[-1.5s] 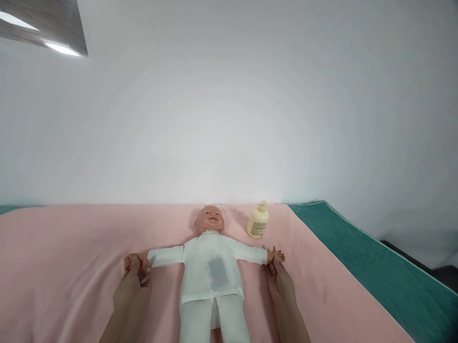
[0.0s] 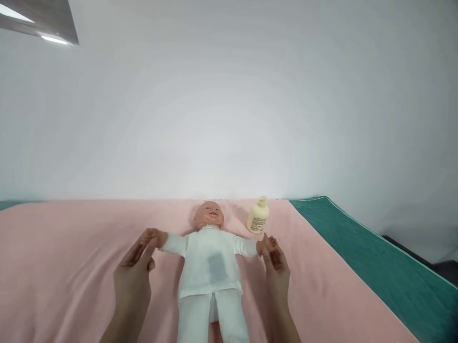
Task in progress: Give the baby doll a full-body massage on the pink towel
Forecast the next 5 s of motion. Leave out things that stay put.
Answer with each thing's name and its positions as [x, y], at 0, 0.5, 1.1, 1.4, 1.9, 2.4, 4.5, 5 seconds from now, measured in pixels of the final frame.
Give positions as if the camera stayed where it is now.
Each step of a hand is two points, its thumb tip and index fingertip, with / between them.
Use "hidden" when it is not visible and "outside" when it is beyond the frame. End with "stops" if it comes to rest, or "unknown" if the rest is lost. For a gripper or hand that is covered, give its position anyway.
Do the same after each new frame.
left hand: [157, 242]/[149, 237] [144, 241]/[144, 254] [204, 272]/[215, 268] [205, 272]/[214, 270] [163, 243]/[159, 237] unknown
right hand: [266, 249]/[271, 239] [274, 248]/[272, 240] [234, 273]/[230, 260] [232, 273]/[223, 265] [262, 250]/[268, 239] [257, 241]/[259, 232] unknown

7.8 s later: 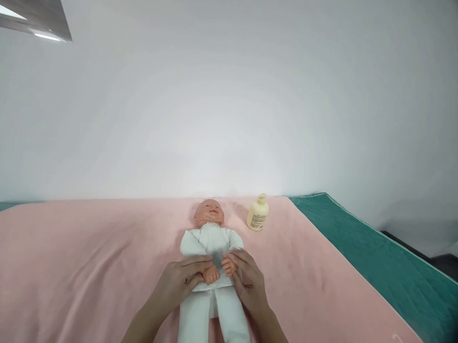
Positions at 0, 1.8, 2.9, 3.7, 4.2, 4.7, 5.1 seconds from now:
left hand: [200, 270]/[211, 266] [189, 213]/[189, 222] [174, 292]/[171, 293] [177, 208]/[177, 208] [184, 213]/[183, 215] [173, 227]/[166, 215] [155, 290]/[139, 269]
right hand: [235, 268]/[231, 255] [235, 209]/[230, 216] [248, 294]/[248, 271] [239, 206]/[233, 209] [233, 208]/[228, 213] [243, 231]/[244, 217] [254, 276]/[253, 259]

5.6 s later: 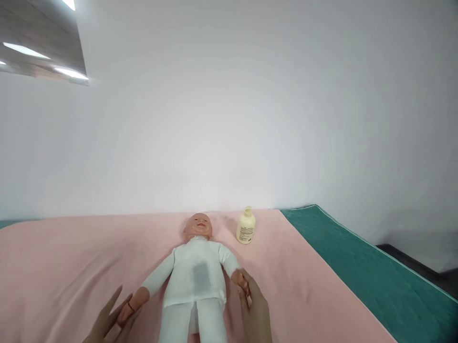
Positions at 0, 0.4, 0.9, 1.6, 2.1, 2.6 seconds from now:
baby doll in white outfit: [195, 281] [197, 278] [199, 271] [196, 279] stops
right hand: [240, 284]/[238, 270] [232, 221]/[230, 219] [220, 220]/[218, 226] [232, 245]/[234, 234] [239, 308]/[240, 292] [244, 249]/[241, 242]

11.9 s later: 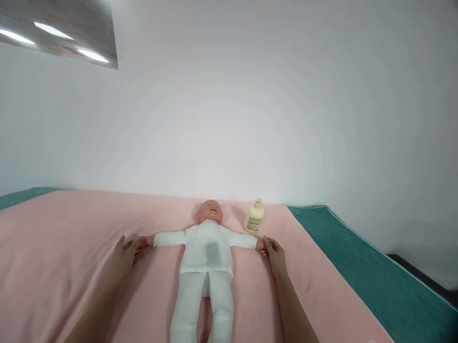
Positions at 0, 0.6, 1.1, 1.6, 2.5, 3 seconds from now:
right hand: [264, 237]/[263, 237] [266, 237]/[263, 241] [264, 238]/[263, 233] [224, 261]/[216, 250] [265, 239]/[263, 241] [265, 241]/[263, 245]

